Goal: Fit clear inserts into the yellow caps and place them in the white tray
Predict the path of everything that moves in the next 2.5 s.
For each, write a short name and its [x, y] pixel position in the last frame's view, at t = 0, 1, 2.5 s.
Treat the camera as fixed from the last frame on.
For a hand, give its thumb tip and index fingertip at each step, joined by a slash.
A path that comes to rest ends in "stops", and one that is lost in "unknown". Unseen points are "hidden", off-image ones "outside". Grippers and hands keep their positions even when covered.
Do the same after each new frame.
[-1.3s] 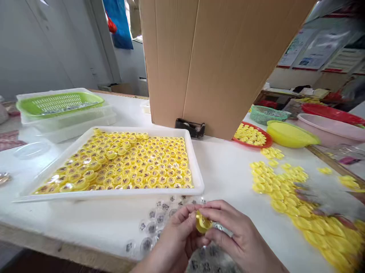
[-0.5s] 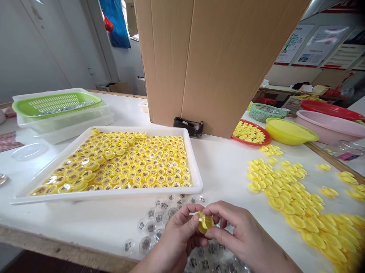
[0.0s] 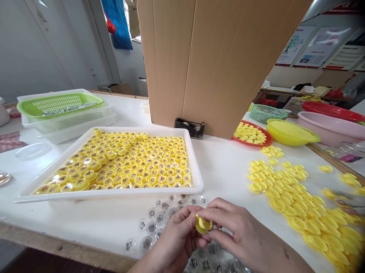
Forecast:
right hand: [215, 228]/[196, 224] [220, 229]/[208, 221] [216, 228]/[212, 221]

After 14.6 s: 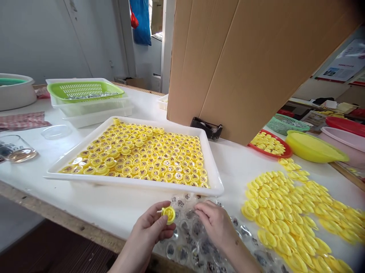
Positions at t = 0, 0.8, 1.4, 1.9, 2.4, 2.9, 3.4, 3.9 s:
yellow plastic cap: [168, 215] [192, 222] [194, 221] [195, 221] [199, 225] [198, 221] [196, 219] [198, 226]
clear printed insert: [194, 209] [194, 223] [195, 222] [198, 221] [202, 226] hidden hidden hidden
left hand: [170, 212]/[170, 204] [191, 219]/[195, 211] [193, 220]/[193, 209] [193, 223]/[195, 211] [197, 228]/[198, 220] [195, 229]/[197, 208] [202, 228]/[197, 205] [199, 235]/[199, 223]
right hand: [199, 210]/[194, 213] [203, 230]/[189, 221] [199, 230]/[194, 215] [201, 227]/[197, 214] [206, 233]/[199, 220] [206, 229]/[199, 216] [210, 227]/[198, 216] [205, 233]/[203, 223]

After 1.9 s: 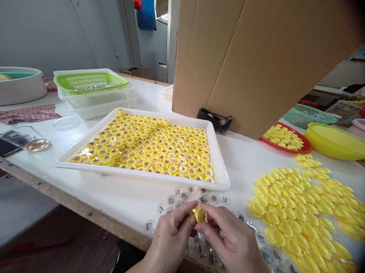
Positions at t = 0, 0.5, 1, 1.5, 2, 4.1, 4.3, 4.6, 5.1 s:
yellow plastic cap: [198, 215] [202, 221] [201, 216] [199, 214] [201, 221] [125, 147] hidden hidden hidden
left hand: [196, 218]/[199, 205] [200, 224]/[201, 215] [197, 224]/[201, 203] [206, 224]/[201, 200] [202, 230]/[203, 218] [125, 150]/[125, 142] [127, 146]/[126, 138] [192, 221]/[198, 218] [205, 229]/[211, 229]
right hand: [204, 223]/[201, 209] [209, 228]/[202, 216] [210, 225]/[202, 212] [214, 223]/[201, 212] [208, 228]/[206, 219] unknown

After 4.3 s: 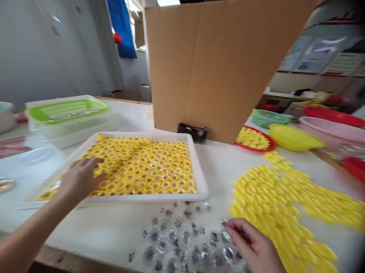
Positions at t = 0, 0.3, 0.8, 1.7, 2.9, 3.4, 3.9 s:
yellow plastic cap: hidden hidden [236, 211] [199, 251] [194, 232] stops
clear printed insert: hidden hidden hidden hidden [207, 233] [197, 233] [199, 234]
left hand: [107, 172]/[106, 164] [172, 237]/[177, 233] [189, 245]/[195, 243] [201, 234]/[208, 245] [190, 231]/[192, 220] [194, 242]/[191, 226] [195, 240]/[193, 228]

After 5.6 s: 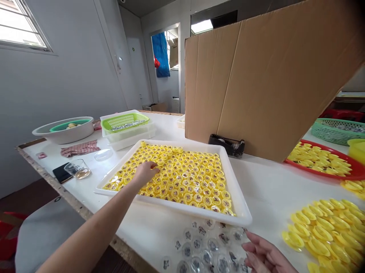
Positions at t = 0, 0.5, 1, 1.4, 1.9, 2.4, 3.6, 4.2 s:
yellow plastic cap: [293, 240] [293, 240] [293, 240] [293, 240] [256, 260] [226, 258] [219, 257] [231, 266]
clear printed insert: hidden hidden hidden hidden hidden hidden [249, 246] [243, 268]
left hand: [160, 167]/[158, 166] [160, 168]/[158, 164] [161, 166]/[159, 162] [209, 242]/[213, 236] [236, 259]/[237, 251] [222, 247]/[226, 245] [215, 244]/[220, 243] [226, 248]/[232, 253]

